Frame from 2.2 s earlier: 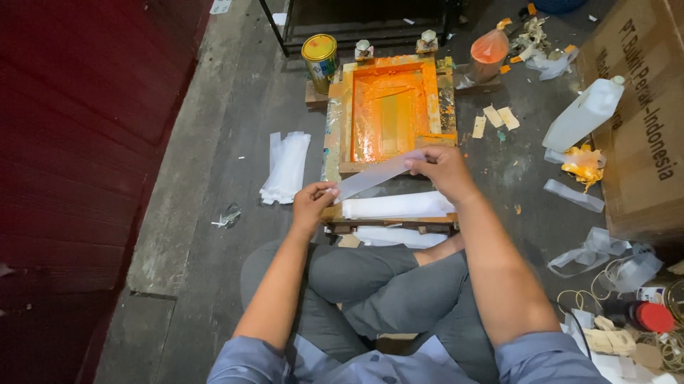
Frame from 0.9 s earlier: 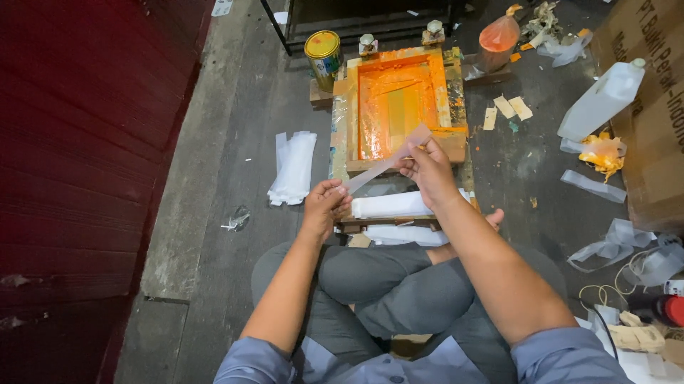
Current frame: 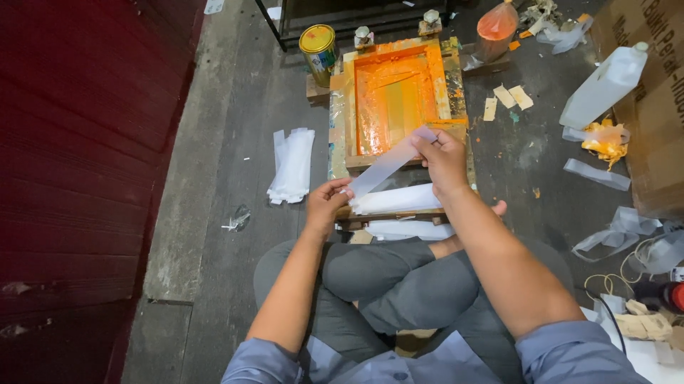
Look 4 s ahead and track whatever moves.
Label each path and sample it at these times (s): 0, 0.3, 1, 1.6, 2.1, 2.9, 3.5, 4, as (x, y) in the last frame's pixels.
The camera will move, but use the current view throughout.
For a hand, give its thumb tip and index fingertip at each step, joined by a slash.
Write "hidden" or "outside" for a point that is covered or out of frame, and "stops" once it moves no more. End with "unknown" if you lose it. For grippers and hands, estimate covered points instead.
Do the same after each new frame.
translucent plastic strip: (389, 163) (388, 163) (386, 160) (380, 159) (385, 169) (380, 166) (387, 131) (391, 137)
wooden screen-printing frame with orange ink: (397, 102) (397, 102) (397, 102) (397, 102) (393, 99) (378, 52) stops
wooden squeegee: (452, 132) (452, 132) (452, 132) (452, 128) (442, 123) (431, 38) (433, 32) (427, 37)
left hand: (353, 194)/(348, 179) (357, 194)/(353, 180) (353, 193)/(349, 184) (355, 192)/(351, 184) (354, 198)/(351, 188) (360, 189)/(363, 181) (383, 172)/(380, 156) (388, 177)/(383, 162)
right hand: (415, 138)/(419, 133) (417, 135)/(416, 134) (425, 132)/(422, 122) (429, 164)/(424, 136) (425, 158)/(425, 133) (417, 73)/(419, 39) (418, 75)/(421, 41) (411, 79)/(415, 49)

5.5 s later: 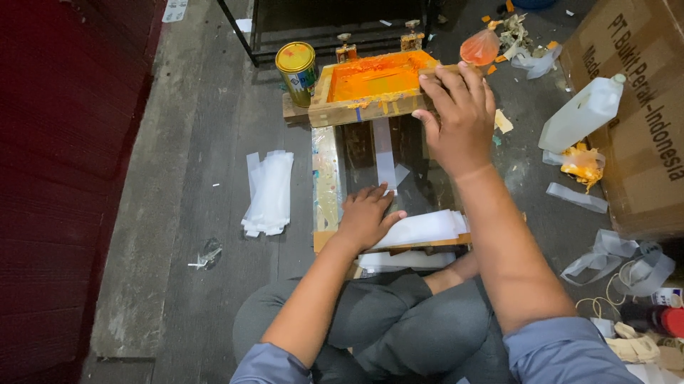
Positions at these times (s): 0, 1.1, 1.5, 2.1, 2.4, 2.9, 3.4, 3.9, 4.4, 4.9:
translucent plastic strip: (385, 155) (387, 175) hidden hidden hidden hidden hidden hidden hidden hidden
wooden screen-printing frame with orange ink: (378, 84) (382, 105) (380, 125) stops
wooden squeegee: (445, 75) (439, 125) (425, 162) (434, 138) (394, 96) (378, 127) (383, 169) (382, 169) (381, 167) (381, 152)
left hand: (403, 214)/(391, 194) (321, 200)/(324, 200) (314, 182)/(308, 180) (322, 179)/(313, 180) (322, 179)/(315, 180) (325, 178)/(318, 179) stops
right hand: (419, 111)/(423, 77) (421, 156)/(417, 120) (415, 192)/(403, 148) (434, 148)/(424, 138) (398, 105)/(383, 99) (381, 135)/(376, 137) (383, 172)/(379, 173) (383, 178)/(379, 172) (385, 176)/(378, 168) (382, 154)/(378, 155)

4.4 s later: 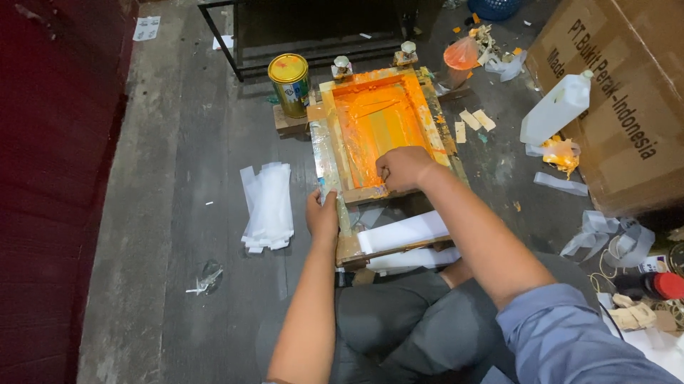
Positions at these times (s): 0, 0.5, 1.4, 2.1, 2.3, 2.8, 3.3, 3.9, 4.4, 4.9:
wooden squeegee: (388, 174) (387, 160) (390, 176) (370, 133) (372, 135) (391, 181) (379, 137) (387, 181) (389, 184) (370, 136)
right hand: (393, 182)/(383, 176) (390, 161)/(383, 163) (398, 177)/(389, 182) (373, 138)/(369, 139) (375, 140)/(373, 141) (402, 185)/(382, 177) (387, 144)/(378, 132) (395, 185)/(385, 184) (398, 192)/(384, 180) (376, 152)/(368, 134)

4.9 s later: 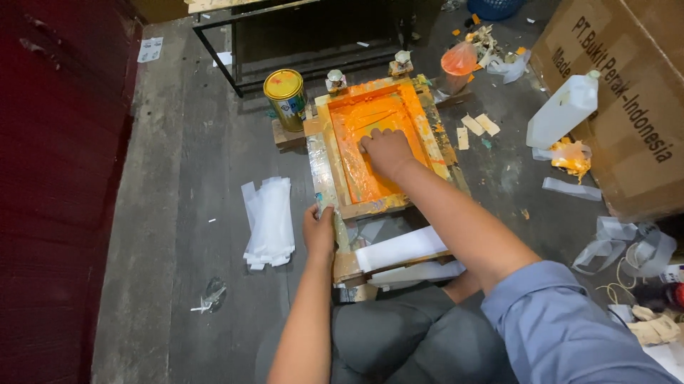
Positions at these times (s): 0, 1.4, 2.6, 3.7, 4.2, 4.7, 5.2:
translucent plastic strip: hidden hidden (407, 184) (414, 173) (394, 201) (361, 185) (363, 186)
wooden screen-printing frame with orange ink: (379, 143) (388, 147) (405, 117) (413, 112) (404, 120) (398, 140) (402, 145)
wooden squeegee: (369, 147) (468, 186) (543, 124) (568, 110) (534, 130) (499, 173) (514, 190)
left hand: (330, 205)/(319, 206) (342, 211)/(322, 207) (386, 219)/(387, 208) (393, 212)/(402, 199) (337, 231)/(339, 224) (334, 230)/(327, 225) (352, 230)/(342, 224)
right hand: (376, 163)/(367, 145) (432, 205)/(434, 166) (443, 156)/(443, 132) (442, 147)/(446, 121) (438, 158)/(440, 134) (435, 196)/(426, 155) (393, 214)/(390, 183)

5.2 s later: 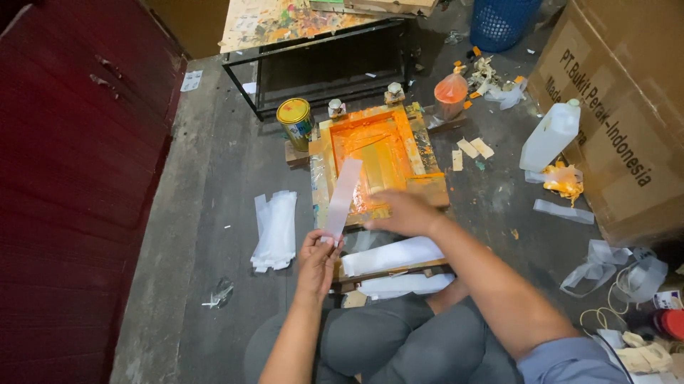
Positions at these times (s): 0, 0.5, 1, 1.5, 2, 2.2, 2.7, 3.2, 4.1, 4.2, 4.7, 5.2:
translucent plastic strip: (342, 199) (356, 201) (368, 199) (370, 200) (364, 200) (366, 196) (370, 202) (371, 205) (352, 193) (351, 193) (372, 203) (364, 206)
left hand: (331, 239)/(323, 234) (344, 241)/(336, 235) (347, 244)/(341, 240) (343, 240)/(338, 236) (328, 236)/(324, 234) (329, 237)/(326, 233) (327, 242)/(330, 235) (346, 241)/(336, 228) (341, 238)/(334, 232) (342, 238)/(334, 232) (352, 246)/(347, 235) (340, 245)/(338, 236)
right hand: (367, 226)/(369, 199) (355, 212)/(355, 212) (382, 181)/(385, 183) (402, 170)/(401, 163) (400, 174)/(398, 165) (399, 175)/(398, 167) (397, 178)/(399, 166) (395, 179)/(397, 162) (348, 232)/(353, 227) (350, 231)/(354, 226) (393, 181)/(393, 175) (387, 184)/(390, 181)

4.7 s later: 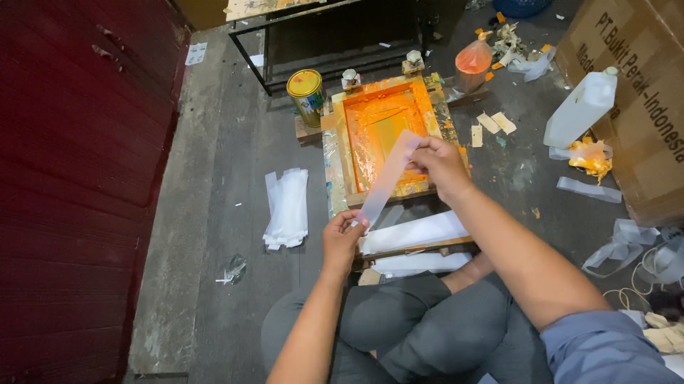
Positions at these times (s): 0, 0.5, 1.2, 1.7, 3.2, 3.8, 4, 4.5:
translucent plastic strip: (389, 178) (380, 182) (279, 180) (276, 208) hidden hidden hidden hidden
left hand: (368, 222)/(362, 212) (355, 222)/(353, 213) (276, 213)/(270, 210) (277, 232)/(274, 223) (373, 249)/(367, 237) (380, 252)/(373, 235) (380, 251)/(374, 236) (373, 244)/(372, 240)
right hand: (412, 155)/(412, 149) (406, 159)/(408, 155) (284, 156)/(281, 145) (280, 182)/(277, 180) (433, 222)/(427, 216) (427, 239)/(414, 221) stops

